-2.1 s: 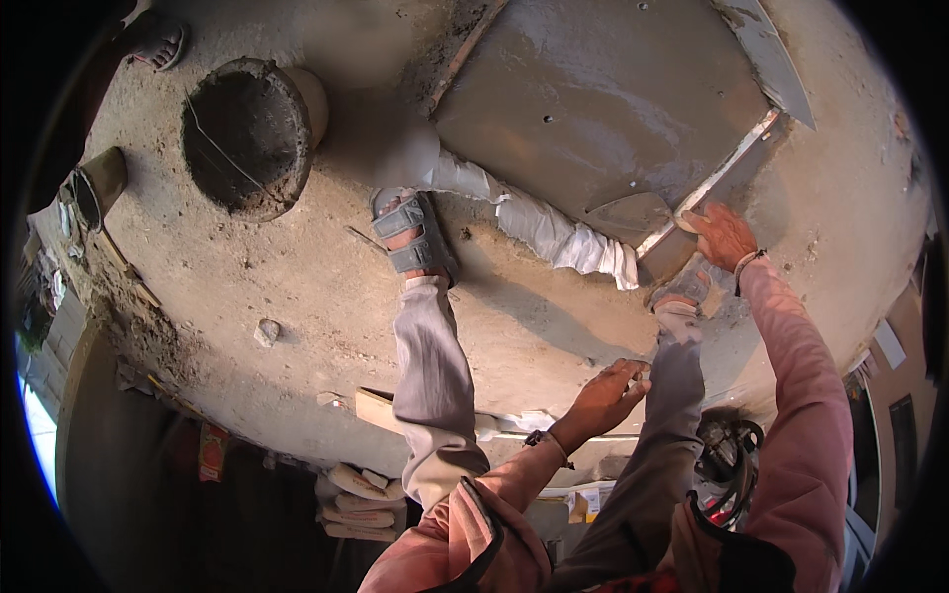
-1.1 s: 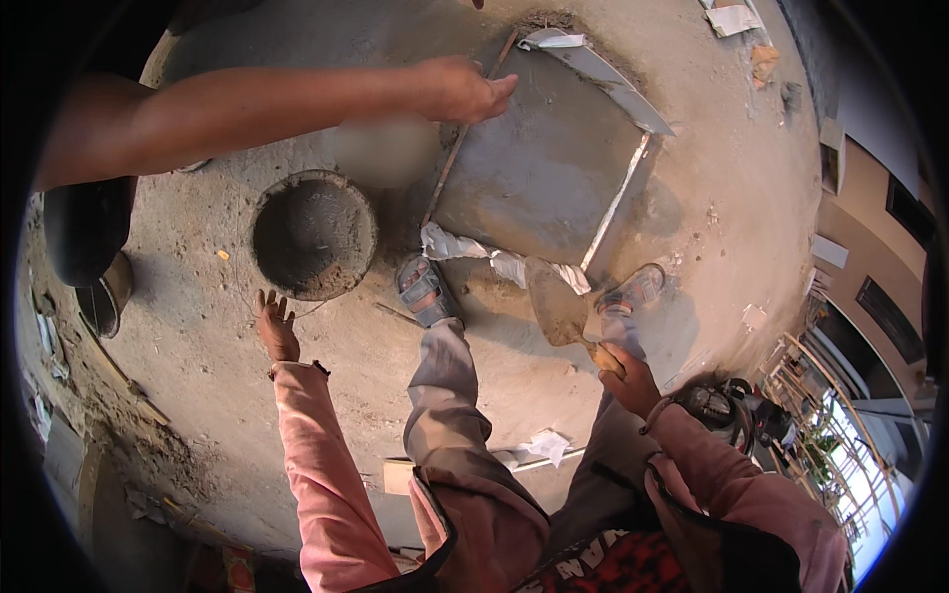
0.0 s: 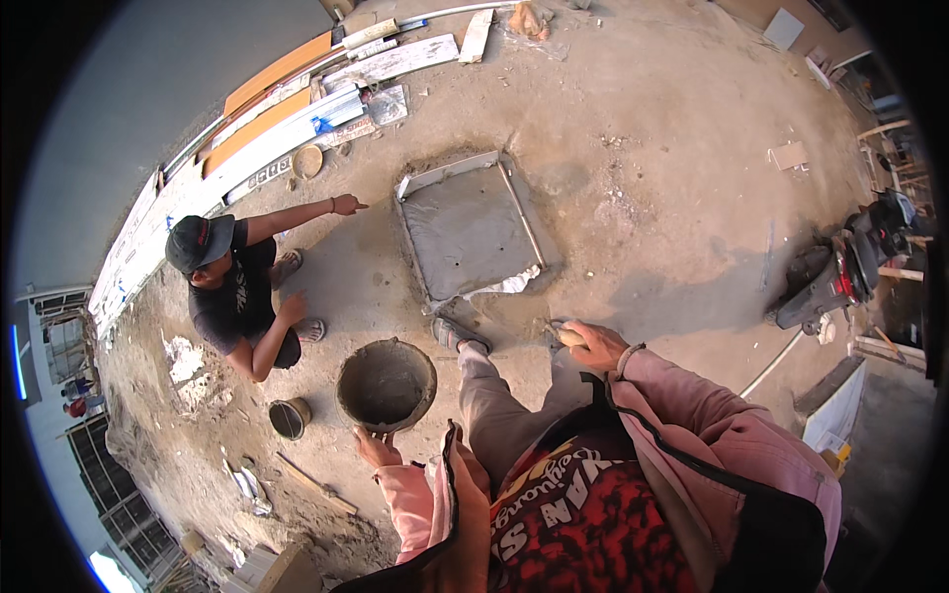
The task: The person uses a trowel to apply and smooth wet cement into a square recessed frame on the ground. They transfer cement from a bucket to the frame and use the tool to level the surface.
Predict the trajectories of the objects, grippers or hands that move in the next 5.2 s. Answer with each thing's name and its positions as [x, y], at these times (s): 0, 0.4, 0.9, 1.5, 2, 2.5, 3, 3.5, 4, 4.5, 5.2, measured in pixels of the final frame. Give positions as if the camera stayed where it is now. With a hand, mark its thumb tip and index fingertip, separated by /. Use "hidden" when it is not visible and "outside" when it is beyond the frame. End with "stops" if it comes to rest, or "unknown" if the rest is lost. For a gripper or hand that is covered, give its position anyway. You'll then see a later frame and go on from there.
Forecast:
cement-coated bucket: [387, 385] [438, 412] [472, 422] [396, 460] [351, 509] [314, 508] [245, 517] [220, 513] [162, 410] [148, 296] [128, 242]
trowel with wooden handle: [546, 331] [522, 361] [489, 384] [425, 454] [394, 480] [332, 478] [265, 475] [244, 504] [181, 396] [181, 300] [150, 254]
left hand: [356, 426]/[360, 418] [382, 458]/[388, 438] [396, 446]/[415, 429] [324, 497]/[342, 475] [316, 562]/[316, 537] [306, 551]/[303, 533] [236, 535]/[238, 521] [225, 548]/[222, 530] [152, 450]/[155, 433] [111, 323]/[122, 312] [92, 248]/[105, 242]
right hand: [574, 350]/[566, 327] [589, 383]/[568, 361] [515, 407]/[510, 390] [475, 480]/[452, 458] [389, 477]/[387, 454] [356, 476]/[342, 466] [272, 479]/[266, 471] [231, 501]/[237, 485] [144, 298]/[149, 265] [157, 292]/[170, 271] [133, 275]/[135, 263]

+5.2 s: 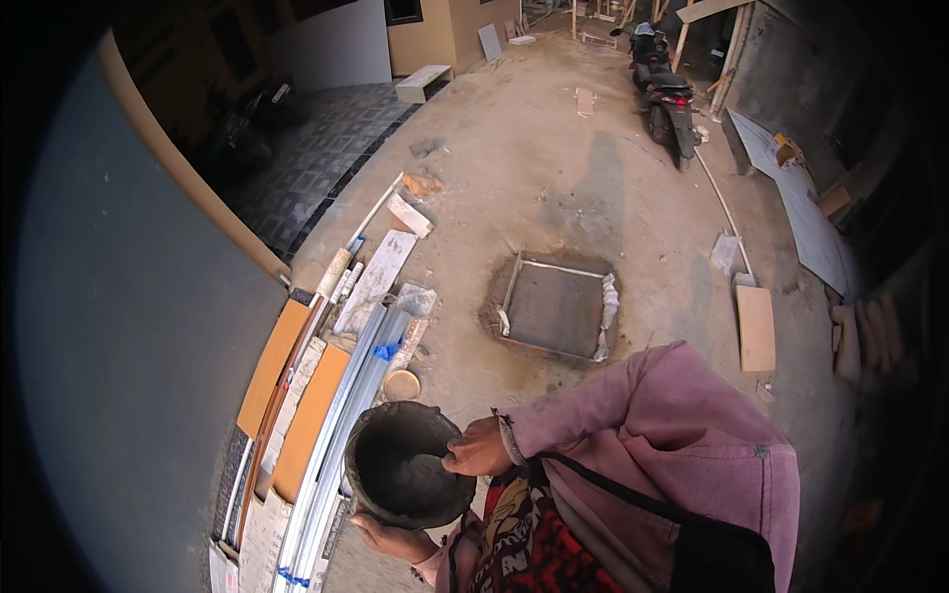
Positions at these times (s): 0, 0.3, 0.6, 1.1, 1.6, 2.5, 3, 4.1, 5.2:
cement-coated bucket: [411, 464] [408, 444] [409, 392] [402, 331] [362, 319] [317, 334] [305, 337] [304, 354] [298, 361]
trowel with wooden handle: [439, 467] [432, 429] [412, 367] [406, 319] [395, 339] [375, 339] [341, 360] [334, 356] [340, 375]
left hand: [351, 517]/[368, 494] [345, 498]/[361, 477] [341, 439]/[358, 421] [333, 369]/[349, 352] [297, 346]/[319, 335] [262, 349]/[284, 340] [248, 370]/[270, 353] [247, 378]/[268, 363] [243, 385]/[264, 374]
right hand: [478, 463]/[463, 455] [469, 417]/[461, 407] [451, 357]/[435, 348] [447, 312]/[438, 305] [419, 326]/[408, 320] [384, 338]/[386, 334] [354, 361]/[349, 356] [350, 350]/[350, 341] [355, 373]/[350, 361]

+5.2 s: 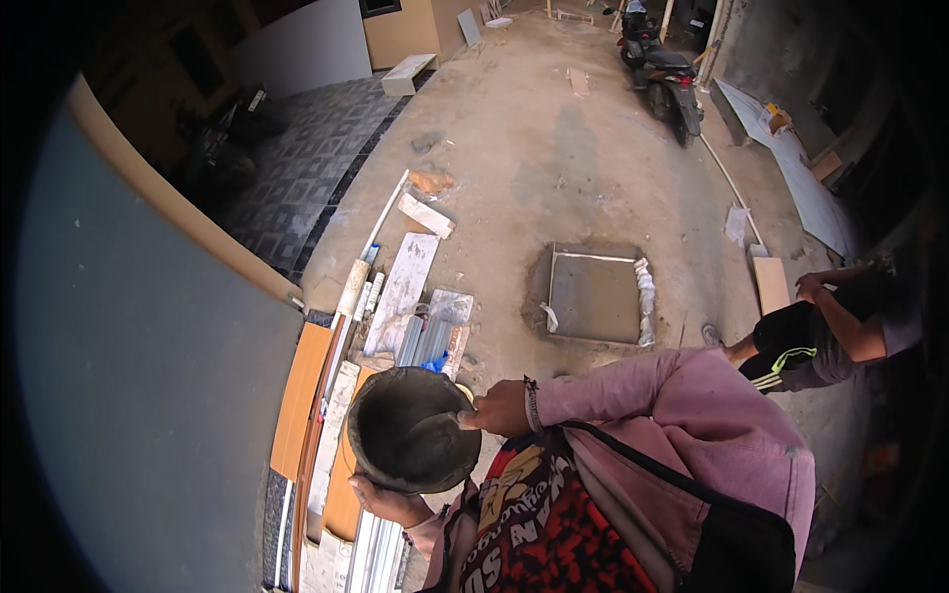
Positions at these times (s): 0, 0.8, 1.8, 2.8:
cement-coated bucket: [414, 430] [403, 433] [427, 416] outside
trowel with wooden handle: [446, 424] [412, 349] [387, 319] [428, 408]
left hand: [349, 479]/[367, 455] [357, 501]/[363, 469] [430, 470]/[434, 471] outside
right hand: [487, 427]/[473, 413] [442, 385]/[443, 380] [423, 345]/[420, 339] [457, 428]/[452, 413]

